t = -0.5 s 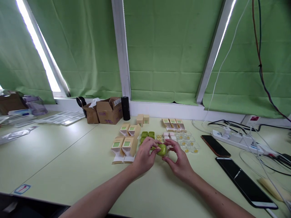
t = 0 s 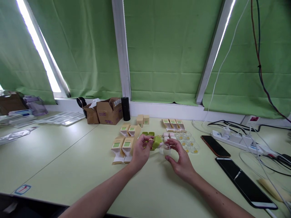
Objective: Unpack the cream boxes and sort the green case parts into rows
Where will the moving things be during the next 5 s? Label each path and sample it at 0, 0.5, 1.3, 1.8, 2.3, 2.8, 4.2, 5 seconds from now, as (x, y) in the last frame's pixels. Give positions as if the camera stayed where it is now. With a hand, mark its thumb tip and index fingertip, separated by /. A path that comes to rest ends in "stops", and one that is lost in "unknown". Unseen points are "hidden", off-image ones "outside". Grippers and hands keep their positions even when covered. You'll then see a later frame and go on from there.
clear case base: (165, 148) (183, 146) (199, 156) stops
pale pink insert: (161, 144) (156, 140) (157, 141) (156, 141) (159, 146) hidden (161, 146) (160, 146)
left hand: (153, 139)/(151, 142) (151, 135)/(148, 139) (151, 137)/(149, 141) (152, 140)/(149, 142) (155, 140)/(153, 145) (152, 137)/(151, 146) (161, 146)/(159, 142) (157, 148)/(159, 142)
right hand: (166, 156)/(167, 141) (188, 147)/(187, 149) (207, 157)/(203, 153) (171, 140)/(165, 136) (163, 149)/(158, 142) (167, 141)/(163, 143) (162, 151)/(161, 139) (163, 149)/(158, 140)

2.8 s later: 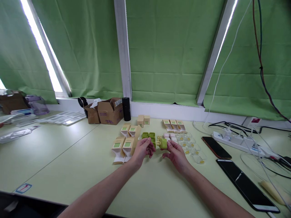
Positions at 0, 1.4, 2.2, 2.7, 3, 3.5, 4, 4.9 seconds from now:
green case lid: (163, 144) (161, 146) (160, 146) (159, 146) (159, 145) (158, 145) (157, 141) (153, 137)
pale pink insert: hidden (162, 147) (161, 147) (161, 146) (163, 145) (164, 145) (170, 138) (172, 140)
left hand: (153, 137)/(152, 146) (161, 147)/(160, 143) (158, 148)/(160, 143) (160, 147)/(160, 143) (161, 145)/(159, 142) (162, 150)/(160, 141) (158, 143)/(156, 135) (154, 139)/(151, 132)
right hand: (168, 142)/(164, 143) (163, 151)/(162, 140) (164, 150)/(159, 141) (163, 149)/(159, 142) (164, 148)/(160, 141) (164, 148)/(160, 140) (175, 137)/(170, 135) (171, 140)/(169, 135)

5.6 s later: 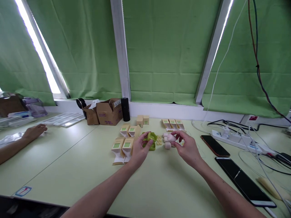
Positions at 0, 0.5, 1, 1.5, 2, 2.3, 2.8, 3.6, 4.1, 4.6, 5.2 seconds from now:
green case lid: (152, 137) (152, 138) (153, 138) (153, 138) (153, 138) (153, 138) (156, 140) (160, 143) (161, 144) stops
pale pink insert: (171, 139) (175, 149) (174, 149) hidden hidden hidden hidden hidden hidden hidden hidden
left hand: (153, 140)/(151, 133) (155, 140)/(152, 134) (155, 140)/(152, 134) (155, 141)/(152, 134) (155, 140)/(152, 134) (155, 141)/(152, 134) (159, 147)/(153, 136) (162, 147)/(158, 140) (158, 145)/(155, 138) (156, 146)/(157, 142) (157, 146)/(157, 142)
right hand: (173, 141)/(171, 135) (181, 151)/(175, 149) (180, 150)/(174, 148) (175, 154)/(167, 148) (172, 156)/(166, 146) (174, 153)/(168, 146) (163, 148)/(162, 138) (160, 148)/(161, 140) (160, 149)/(162, 140) (160, 150)/(162, 140) (162, 151)/(162, 140)

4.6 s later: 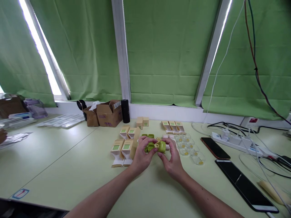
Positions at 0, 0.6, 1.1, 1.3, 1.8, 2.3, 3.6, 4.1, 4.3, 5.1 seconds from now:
right hand: (160, 152)/(162, 142) (161, 153)/(161, 142) (160, 153)/(160, 143) (160, 154)/(160, 143) (159, 155)/(159, 143) (158, 154)/(159, 143) (163, 151)/(162, 141) (164, 150)/(161, 143) (165, 149)/(161, 146) (165, 149)/(161, 150)

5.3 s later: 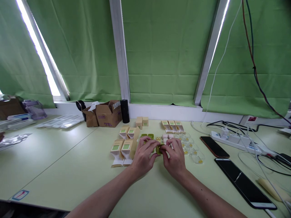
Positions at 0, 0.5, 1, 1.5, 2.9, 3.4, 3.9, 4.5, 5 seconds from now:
green case lid: (159, 149) (159, 147) (159, 146) (152, 139) (149, 137) (148, 137) (148, 138) (153, 153) (152, 155)
left hand: (157, 151)/(161, 144) (156, 151)/(160, 142) (156, 150)/(159, 141) (150, 143)/(150, 134) (146, 134)/(148, 140) (145, 135)/(148, 139) (147, 136)/(147, 141) (151, 157)/(150, 160) (149, 160)/(150, 162)

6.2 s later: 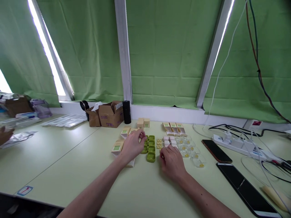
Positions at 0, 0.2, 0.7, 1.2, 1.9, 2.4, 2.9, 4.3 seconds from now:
cream box: (147, 123) (147, 123) (147, 123) (151, 126) (164, 160) (165, 163) (165, 162) (165, 154)
left hand: (145, 137)/(144, 138) (144, 127)/(145, 125) (145, 126)/(146, 119) (149, 127)/(151, 122) (159, 163)/(163, 153) (153, 162)/(162, 149) (153, 165)/(162, 148) (162, 160)/(162, 153)
right hand: (163, 157)/(162, 159) (157, 164)/(157, 163) (151, 180)/(151, 177) (152, 174)/(154, 175) (178, 151)/(173, 146) (175, 168)/(168, 153) (176, 160)/(172, 155) (171, 161)/(171, 146)

